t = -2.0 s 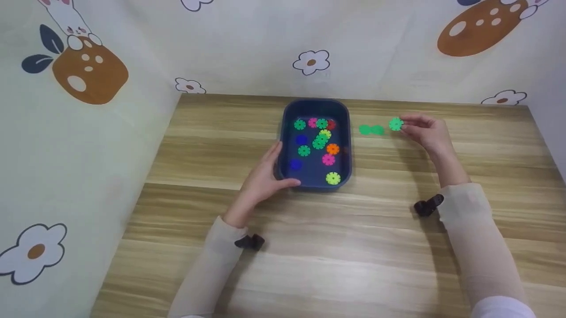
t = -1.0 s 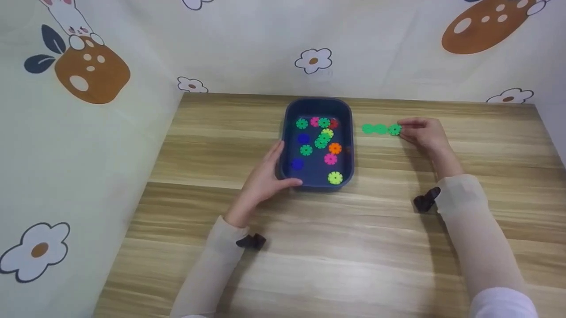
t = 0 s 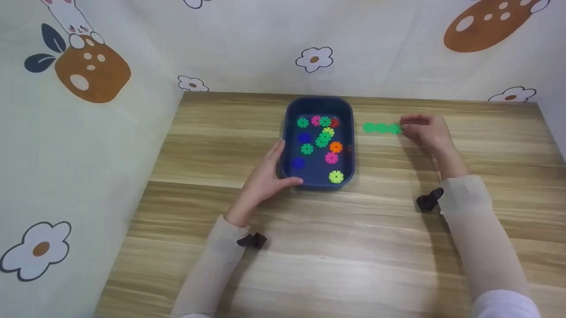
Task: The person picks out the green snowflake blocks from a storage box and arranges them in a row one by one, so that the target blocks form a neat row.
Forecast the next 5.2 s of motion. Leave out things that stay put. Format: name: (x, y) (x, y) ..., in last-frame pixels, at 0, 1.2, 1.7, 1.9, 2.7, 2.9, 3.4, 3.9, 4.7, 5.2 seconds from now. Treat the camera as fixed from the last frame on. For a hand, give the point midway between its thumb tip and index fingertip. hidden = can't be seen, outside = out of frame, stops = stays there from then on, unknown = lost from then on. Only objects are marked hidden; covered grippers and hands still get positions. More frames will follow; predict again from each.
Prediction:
green snowflake block: (307, 149) (307, 149) (307, 149) (307, 149) (307, 149) (307, 149) (307, 149) (301, 157) (300, 161) (296, 164)
right hand: (400, 125) (382, 122) (364, 122) (356, 122) (318, 128) (309, 131) (300, 146) (298, 157) (300, 162) (296, 162)

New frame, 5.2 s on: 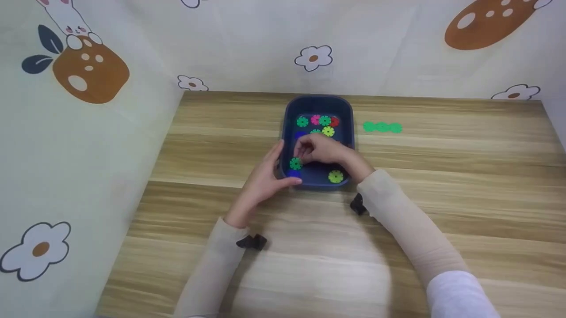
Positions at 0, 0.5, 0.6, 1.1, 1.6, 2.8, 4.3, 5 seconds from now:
green snowflake block: (295, 163) (294, 161) (294, 160) (293, 158) (304, 143) (355, 116) (409, 121) (410, 127)
right hand: (295, 162) (292, 158) (292, 158) (291, 154) (302, 140) (356, 114) (411, 120) (411, 126)

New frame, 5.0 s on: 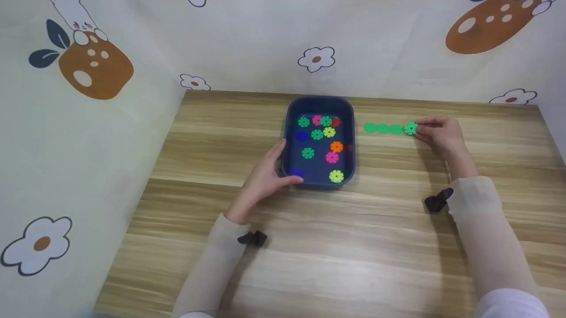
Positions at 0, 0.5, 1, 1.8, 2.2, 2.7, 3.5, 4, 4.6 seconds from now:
right hand: (412, 128) (410, 129) (414, 125) (406, 119) (396, 119) (379, 121) (346, 123) (322, 127) (303, 139)

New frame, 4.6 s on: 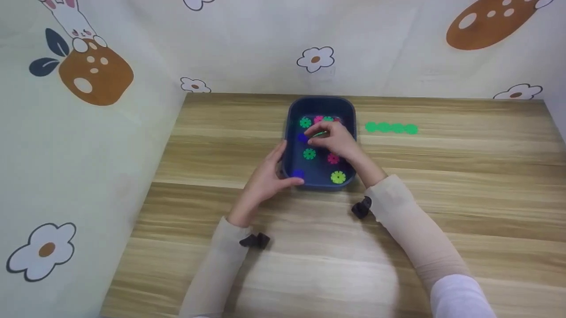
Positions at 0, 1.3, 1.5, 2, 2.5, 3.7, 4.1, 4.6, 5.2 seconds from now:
green snowflake block: (310, 154) (304, 158) (303, 160) (298, 162) (297, 161) (309, 144) (320, 136) (343, 123) (378, 112)
right hand: (304, 140) (302, 159) (301, 161) (296, 162) (295, 160) (306, 144) (318, 136) (341, 124) (376, 115)

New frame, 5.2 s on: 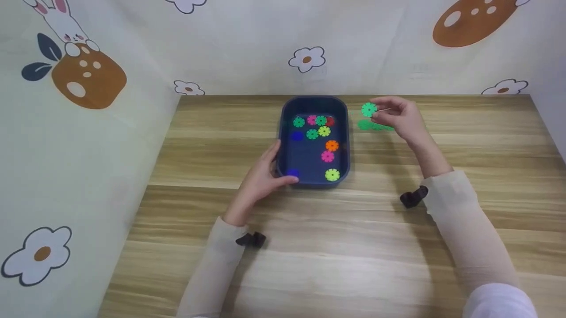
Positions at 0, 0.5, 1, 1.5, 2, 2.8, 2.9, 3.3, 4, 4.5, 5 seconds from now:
green snowflake block: (369, 110) (399, 106) (415, 111) (418, 120) (418, 126) stops
right hand: (368, 112) (397, 109) (414, 115) (416, 123) (416, 127) (419, 124) (419, 123) (417, 118) (398, 110) (365, 111) (328, 118)

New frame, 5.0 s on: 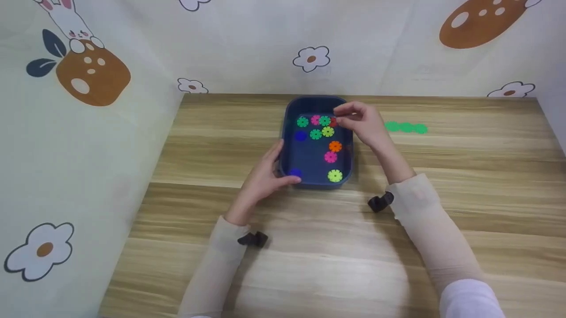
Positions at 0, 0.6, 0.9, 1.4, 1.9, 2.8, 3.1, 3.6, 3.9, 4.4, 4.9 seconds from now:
green snowflake block: (316, 134) (310, 141) (307, 144) (308, 146) (305, 148) (294, 148) (295, 143) (322, 115) (346, 105) (393, 98) (432, 109)
right hand: (332, 118) (305, 131) (302, 137) (304, 148) (299, 153) (291, 148) (292, 143) (321, 115) (346, 105) (393, 100) (433, 111)

